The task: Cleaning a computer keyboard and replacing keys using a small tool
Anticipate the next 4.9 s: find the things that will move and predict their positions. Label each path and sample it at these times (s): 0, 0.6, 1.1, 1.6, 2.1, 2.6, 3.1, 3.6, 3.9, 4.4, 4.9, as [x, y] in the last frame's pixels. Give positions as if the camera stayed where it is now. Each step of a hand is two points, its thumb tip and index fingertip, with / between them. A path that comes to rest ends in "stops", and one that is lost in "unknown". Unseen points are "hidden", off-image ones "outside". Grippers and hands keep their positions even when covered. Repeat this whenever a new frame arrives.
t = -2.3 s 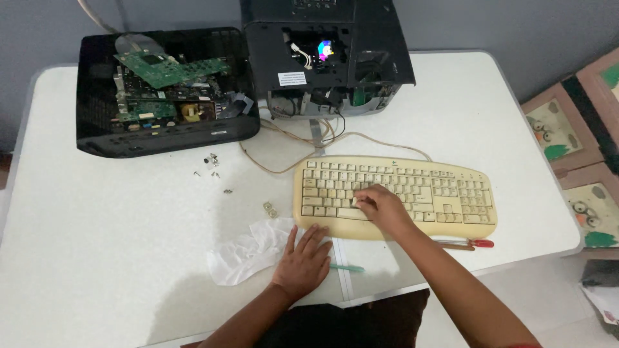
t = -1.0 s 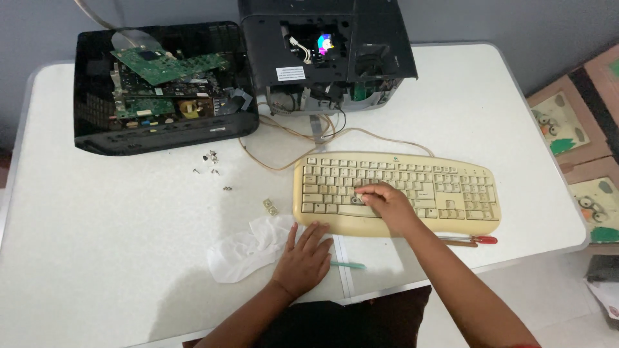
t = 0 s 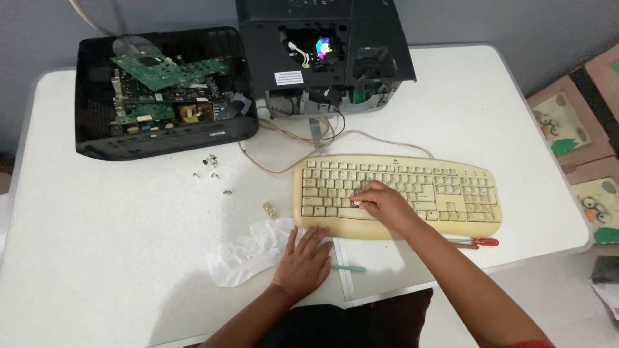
teal toothbrush: [338, 267] [338, 267] [338, 267] [338, 267] [338, 267] [338, 267] [338, 267] [338, 267] [338, 267] [338, 267] [323, 261]
left hand: [329, 259]/[330, 245] [329, 259]/[330, 246] [330, 259]/[330, 245] [329, 259]/[330, 245] [330, 258]/[332, 244] [329, 260]/[333, 244] [331, 259]/[332, 245] [330, 259]/[331, 244] [330, 260]/[331, 244] [287, 227]/[289, 214] [270, 220]/[269, 203]
right hand: [362, 205]/[351, 198] [361, 204]/[349, 199] [359, 204]/[351, 197] [360, 205]/[351, 198] [367, 218]/[354, 204] [366, 218]/[354, 204] [366, 218]/[355, 204] [373, 220]/[355, 204] [378, 225]/[355, 206] [374, 235]/[360, 205] [341, 272]/[340, 260]

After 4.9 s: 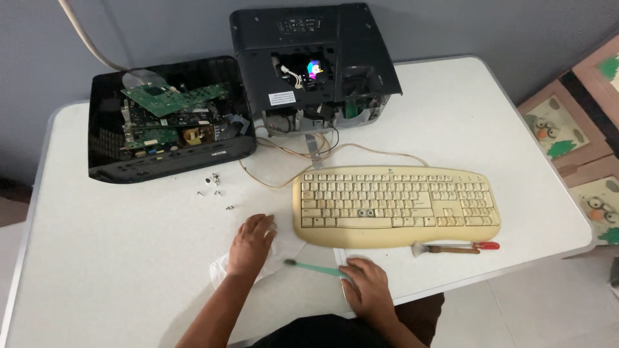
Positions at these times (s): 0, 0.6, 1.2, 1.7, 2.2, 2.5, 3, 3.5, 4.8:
beige keycap: [272, 226] [265, 221] [316, 255] [312, 261] [320, 266] [327, 260] [334, 253] [331, 236] [336, 237]
teal toothbrush: [321, 269] [327, 269] [346, 270] [355, 267] [356, 272] [370, 269] [376, 261] [352, 259] [364, 256]
left hand: [272, 233]/[269, 217] [266, 227]/[263, 216] [319, 267]/[320, 246] [317, 271]/[317, 253] [327, 275]/[326, 256] [332, 271]/[330, 245] [338, 266]/[334, 245] [334, 249]/[330, 224] [337, 250]/[335, 225]
right hand: [342, 281]/[341, 269] [353, 276]/[347, 267] [372, 275]/[365, 269] [380, 285]/[370, 282] [379, 291]/[369, 287] [388, 293]/[377, 277] [395, 285]/[383, 267] [371, 283]/[350, 280] [377, 276]/[355, 276]

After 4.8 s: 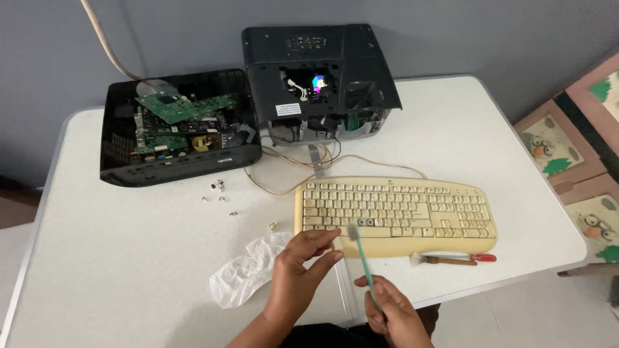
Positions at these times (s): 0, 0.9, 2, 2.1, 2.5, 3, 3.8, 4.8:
beige keycap: [338, 244] [337, 241] [349, 264] [350, 266] [350, 282] [365, 219] stops
teal toothbrush: [365, 264] [354, 269] [339, 280] stops
left hand: [339, 256]/[337, 232] [339, 252]/[335, 230] [350, 274]/[356, 253] [353, 277]/[355, 250] [352, 289]/[349, 282] [339, 274]/[336, 251] [337, 272]/[336, 250] [333, 270]/[336, 250]
right hand: [376, 284]/[355, 285] [370, 290]/[348, 292] [361, 275]/[355, 257] [361, 279]/[353, 261] [356, 292]/[348, 279] [366, 223]/[362, 215] stops

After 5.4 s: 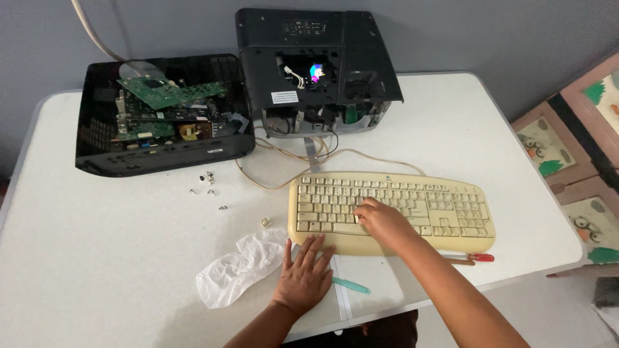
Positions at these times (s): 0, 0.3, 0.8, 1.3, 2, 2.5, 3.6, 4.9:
beige keycap: [266, 222] [266, 222] [266, 222] [266, 222] [266, 222] [266, 222] [270, 216] [288, 221]
teal toothbrush: [339, 280] [339, 280] [339, 280] [339, 280] [339, 280] [339, 280] [326, 267] [331, 215]
left hand: [330, 270]/[333, 249] [327, 270]/[333, 249] [328, 270]/[332, 248] [328, 269]/[332, 248] [327, 270]/[333, 248] [327, 267]/[331, 252] [275, 221]/[266, 204] [276, 225]/[286, 210]
right hand: [362, 221]/[356, 215] [361, 220]/[356, 216] [369, 233]/[358, 219] [374, 238]/[357, 220] [383, 240]/[363, 213] [340, 272]/[339, 248] [329, 275]/[333, 269] [330, 239]/[324, 217]

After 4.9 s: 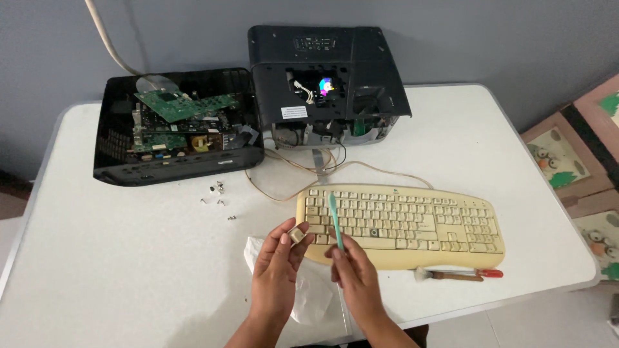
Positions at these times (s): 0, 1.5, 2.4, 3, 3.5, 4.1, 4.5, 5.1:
beige keycap: [296, 235] [274, 274] [296, 262] [291, 270] [294, 266] [323, 268] [312, 256] [314, 251]
teal toothbrush: [338, 230] [298, 267] [345, 270] [344, 270] [345, 283] [346, 296] [347, 290] [351, 271]
crumpled white tissue: [305, 290] [278, 248] [313, 275] stops
left hand: [284, 239]/[293, 223] [273, 267]/[272, 255] [294, 256]/[299, 243] [288, 263]/[291, 250] [291, 264]/[295, 252] [325, 274]/[328, 258] [311, 258]/[310, 246] [308, 253]/[314, 243]
right hand: [336, 253]/[331, 231] [304, 277]/[299, 260] [335, 273]/[329, 268] [335, 266]/[332, 250] [340, 283]/[332, 275] [354, 303]/[336, 303] [353, 299]/[344, 284] [355, 281]/[349, 259]

